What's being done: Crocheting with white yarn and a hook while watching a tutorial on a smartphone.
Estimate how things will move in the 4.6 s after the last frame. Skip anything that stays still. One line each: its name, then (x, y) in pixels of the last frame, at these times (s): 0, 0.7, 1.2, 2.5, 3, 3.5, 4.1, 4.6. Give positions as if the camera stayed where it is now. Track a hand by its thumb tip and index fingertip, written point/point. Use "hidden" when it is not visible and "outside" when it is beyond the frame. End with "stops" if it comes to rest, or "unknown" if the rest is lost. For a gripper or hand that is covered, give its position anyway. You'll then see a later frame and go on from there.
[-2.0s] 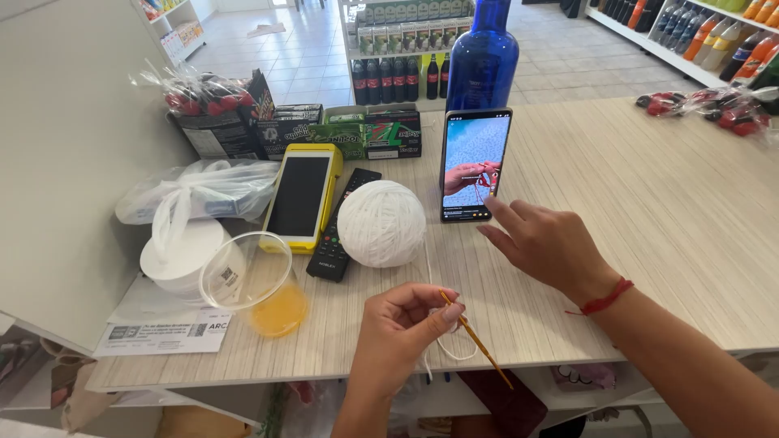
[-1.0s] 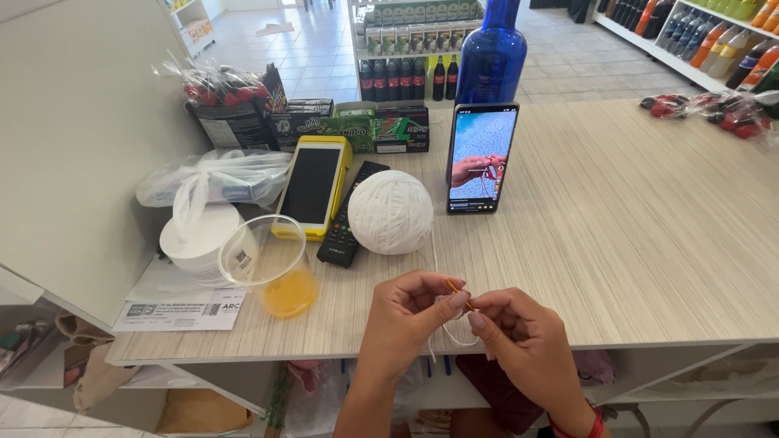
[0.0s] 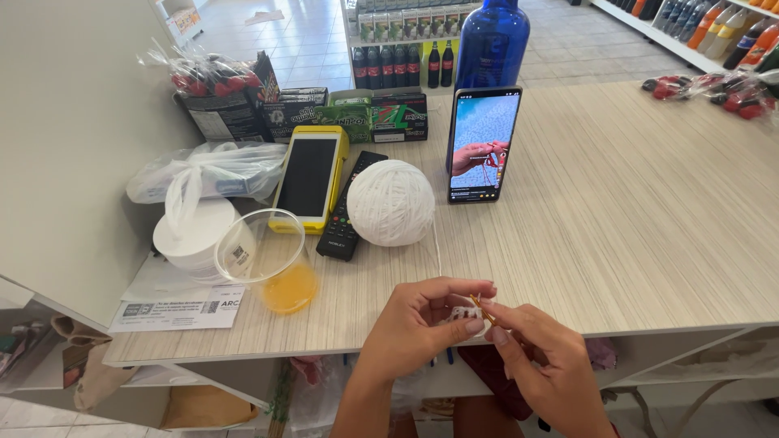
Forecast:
gold crochet hook: (493, 321) (497, 325) (493, 325) (528, 320) (567, 323) (558, 322) (546, 324) (515, 327)
small white crochet piece: (469, 320) (473, 315) (474, 321) (482, 327) (478, 337) (478, 339) (476, 334) (477, 326)
left hand: (482, 322)/(492, 287) (478, 296)/(477, 294) (469, 306)/(485, 259) (489, 335)/(491, 313) (488, 341)/(499, 323) (489, 340)/(500, 326) (487, 330)/(501, 322) (490, 326)/(501, 286)
right hand: (497, 334)/(480, 303) (501, 335)/(488, 309) (498, 333)/(481, 305) (540, 314)/(522, 315) (543, 324)/(532, 319) (555, 325)/(537, 320) (538, 326)/(518, 323) (518, 330)/(490, 311)

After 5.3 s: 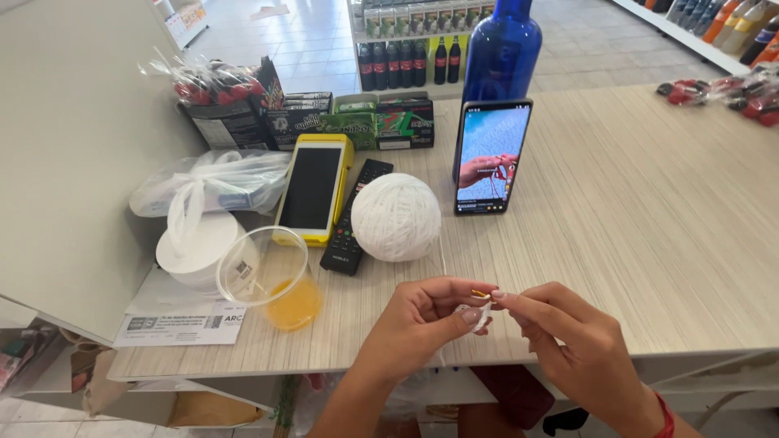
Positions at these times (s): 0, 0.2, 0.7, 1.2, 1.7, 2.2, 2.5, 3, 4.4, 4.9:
gold crochet hook: (511, 304) (514, 277) (525, 226) (529, 210) (539, 202) (540, 211) (539, 219) (524, 247) (533, 224) (551, 218)
small white crochet piece: (477, 316) (492, 292) (485, 253) (476, 249) (474, 250) (470, 260) (465, 262) (471, 253) (476, 251) (475, 262)
left hand: (481, 313)/(496, 290) (499, 288)/(502, 269) (489, 232)/(492, 229) (482, 234)/(487, 227) (480, 237)/(488, 225) (477, 248)/(488, 239) (469, 251)/(489, 247) (478, 245)/(489, 212) (481, 239)/(491, 218) (481, 248)/(496, 236)
right hand: (529, 312)/(500, 300) (542, 284)/(506, 275) (522, 232)/(512, 224) (541, 213)/(513, 212) (528, 213)/(517, 206) (537, 215)/(517, 220) (541, 217)/(519, 225) (517, 252)/(481, 233) (540, 220)/(514, 219) (550, 217)/(524, 223)

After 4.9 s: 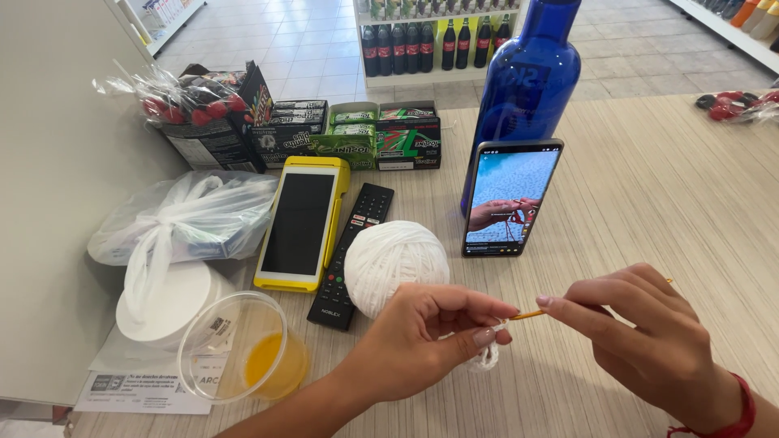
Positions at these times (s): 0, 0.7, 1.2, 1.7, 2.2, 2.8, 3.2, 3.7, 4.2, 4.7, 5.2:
gold crochet hook: (582, 301) (566, 319) (550, 341) (549, 339) (546, 326) (558, 307) (583, 313) (611, 318) (599, 315) (581, 315) (566, 319)
small white crochet piece: (487, 349) (489, 353) (488, 354) (489, 346) (490, 338) (488, 346) (483, 345) (479, 349) (475, 356) (474, 359) (476, 364)
left hand: (495, 334)/(513, 317) (494, 340)/(517, 308) (495, 340)/(515, 287) (485, 328)/(530, 303) (495, 325)/(510, 274) (493, 331)/(510, 282) (491, 330)/(508, 287) (487, 332)/(512, 311) (477, 341)/(512, 334) (475, 346)/(518, 340) (477, 352)/(523, 327)
right hand: (581, 297)/(548, 303) (548, 317)/(521, 322) (536, 331)/(497, 312) (535, 324)/(501, 318) (539, 321)/(514, 300) (562, 304)/(541, 296) (564, 312)/(549, 298) (565, 311)/(554, 308) (569, 315)/(550, 320) (573, 310)/(542, 327) (562, 322)/(537, 322)

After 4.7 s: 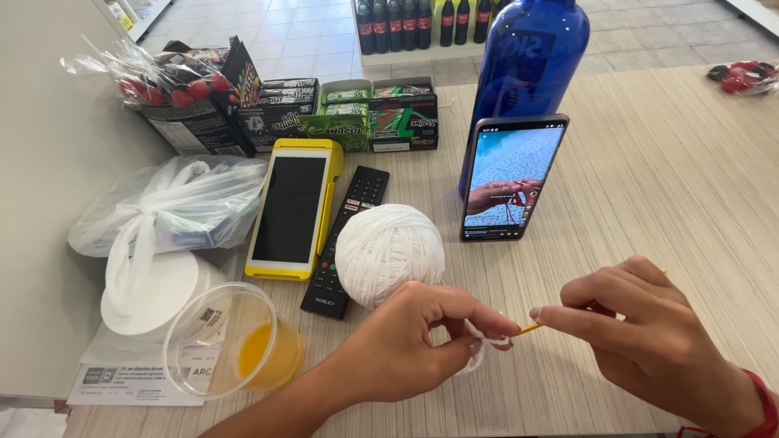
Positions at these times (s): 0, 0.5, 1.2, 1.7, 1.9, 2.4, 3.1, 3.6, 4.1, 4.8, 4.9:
gold crochet hook: (584, 304) (569, 309) (565, 326) (552, 335) (555, 337) (547, 339) (553, 338) (563, 322) (593, 305) (559, 331) (559, 333)
small white crochet piece: (472, 352) (474, 357) (493, 324) (495, 351) (498, 347) (499, 337) (499, 325) (490, 331) (482, 341) (491, 339) (492, 336)
left hand: (473, 338)/(518, 332) (475, 345)/(524, 319) (498, 330)/(520, 302) (509, 335)/(517, 299) (507, 337)/(521, 299) (500, 326)/(524, 290) (516, 329)/(508, 298) (508, 333)/(507, 293) (501, 330)/(511, 299) (507, 331)/(520, 294) (506, 330)/(522, 294)
right hand: (576, 299)/(544, 317) (565, 311)/(538, 312) (545, 319)/(523, 324) (521, 331)/(506, 331) (525, 328)/(506, 324) (532, 328)/(499, 311) (539, 334)/(517, 319) (536, 319)/(532, 308) (572, 292)/(541, 304) (542, 326)/(513, 311) (539, 325)/(510, 310)

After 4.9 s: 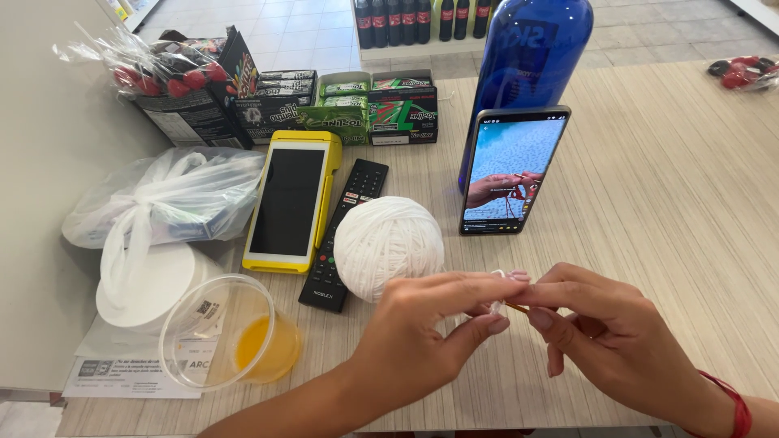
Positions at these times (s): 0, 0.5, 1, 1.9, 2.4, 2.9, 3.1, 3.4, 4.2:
gold crochet hook: (557, 324) (557, 324) (558, 324) (559, 327) (556, 318) (560, 317) (561, 324) (562, 322) (582, 310)
small white crochet piece: (491, 326) hidden hidden (500, 322) (497, 320) (496, 335) (494, 329) (490, 325) (490, 344)
left hand: (505, 320)/(522, 284) (494, 304)/(522, 283) (498, 306)/(523, 283) (510, 321)/(530, 289) (510, 317)/(514, 274) (513, 329)/(519, 281) (512, 324)/(518, 284) (507, 317)/(517, 284) (509, 330)/(518, 283)
right hand: (537, 316)/(509, 301) (535, 309)/(513, 300) (537, 310)/(507, 294) (534, 320)/(514, 299) (541, 314)/(524, 296) (543, 312)/(529, 297) (541, 316)/(521, 305) (543, 316)/(515, 299) (559, 292)/(530, 290)

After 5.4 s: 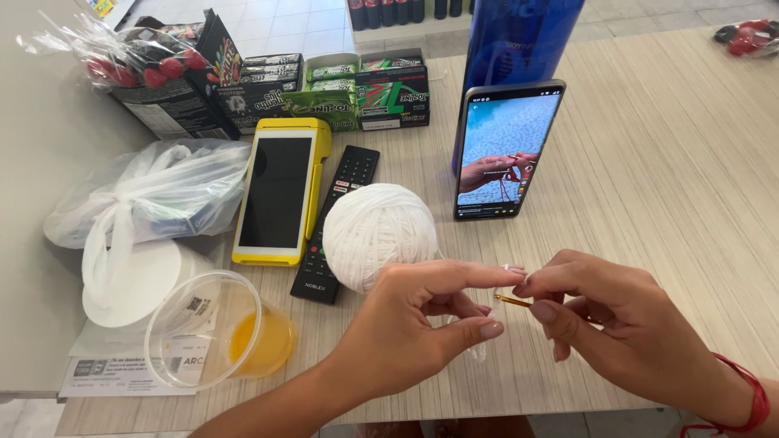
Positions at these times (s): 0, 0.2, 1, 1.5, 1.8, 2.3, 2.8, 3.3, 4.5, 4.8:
gold crochet hook: (570, 315) (562, 318) (553, 309) (557, 321) (553, 322) (550, 319) (556, 315) (552, 299) (598, 279) (619, 272)
small white crochet piece: (480, 343) (478, 341) (490, 314) (503, 331) (498, 320) (498, 323) (504, 320) (511, 318) (487, 345) (484, 345)
left hand: (503, 326)/(520, 279) (501, 326)/(524, 278) (504, 305)/(512, 266) (518, 315)/(532, 263) (511, 315)/(535, 270) (513, 328)/(527, 285) (511, 306)/(533, 281) (516, 301)/(518, 256) (503, 310)/(516, 255) (501, 307)/(520, 266)
right hand: (540, 309)/(521, 298) (534, 310)/(509, 300) (538, 299)/(511, 289) (543, 315)/(511, 288) (538, 320)/(514, 297) (532, 322)/(520, 309) (531, 308)/(520, 303) (540, 295)/(533, 281) (593, 267)/(548, 270) (589, 253)/(550, 275)

